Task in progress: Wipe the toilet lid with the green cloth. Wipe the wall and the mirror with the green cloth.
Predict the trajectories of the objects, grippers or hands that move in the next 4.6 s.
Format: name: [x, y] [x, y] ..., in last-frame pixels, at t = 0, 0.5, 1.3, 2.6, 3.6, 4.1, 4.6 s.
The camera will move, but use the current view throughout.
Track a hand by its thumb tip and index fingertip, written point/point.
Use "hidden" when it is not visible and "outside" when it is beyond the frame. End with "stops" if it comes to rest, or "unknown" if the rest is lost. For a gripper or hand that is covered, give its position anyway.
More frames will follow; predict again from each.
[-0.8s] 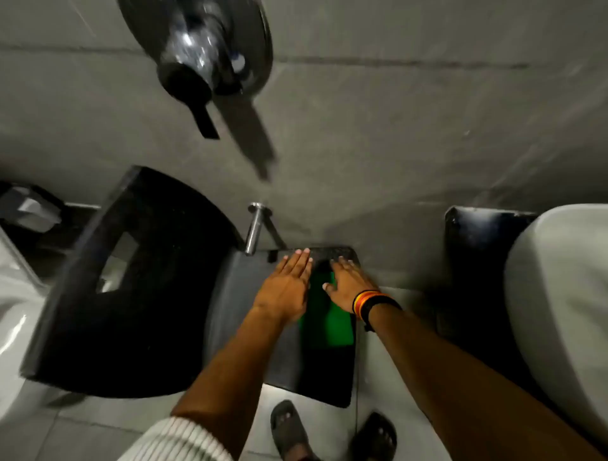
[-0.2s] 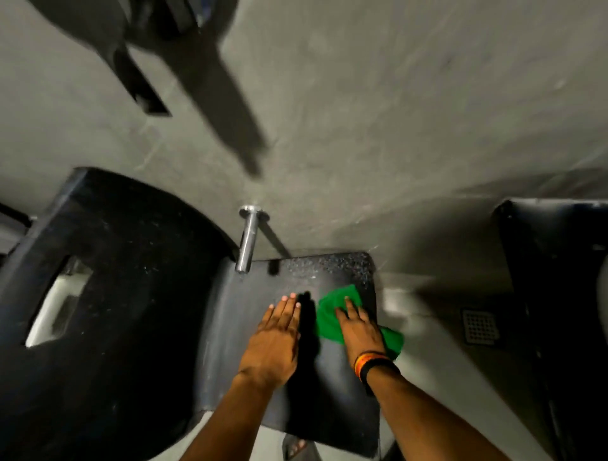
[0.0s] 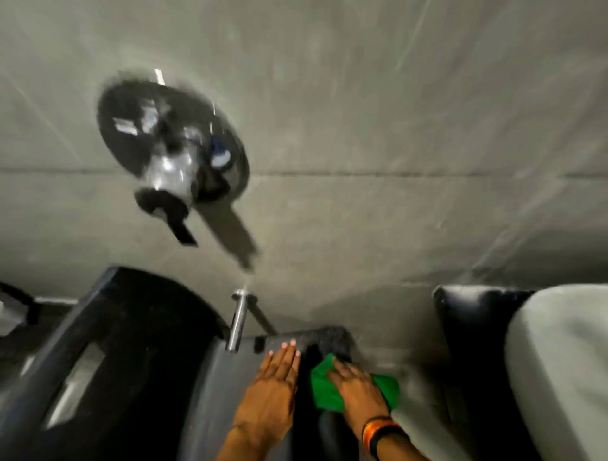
green cloth: [349, 388] outside hidden hidden hidden hidden outside
right hand: [345, 402]/[330, 397] outside unknown

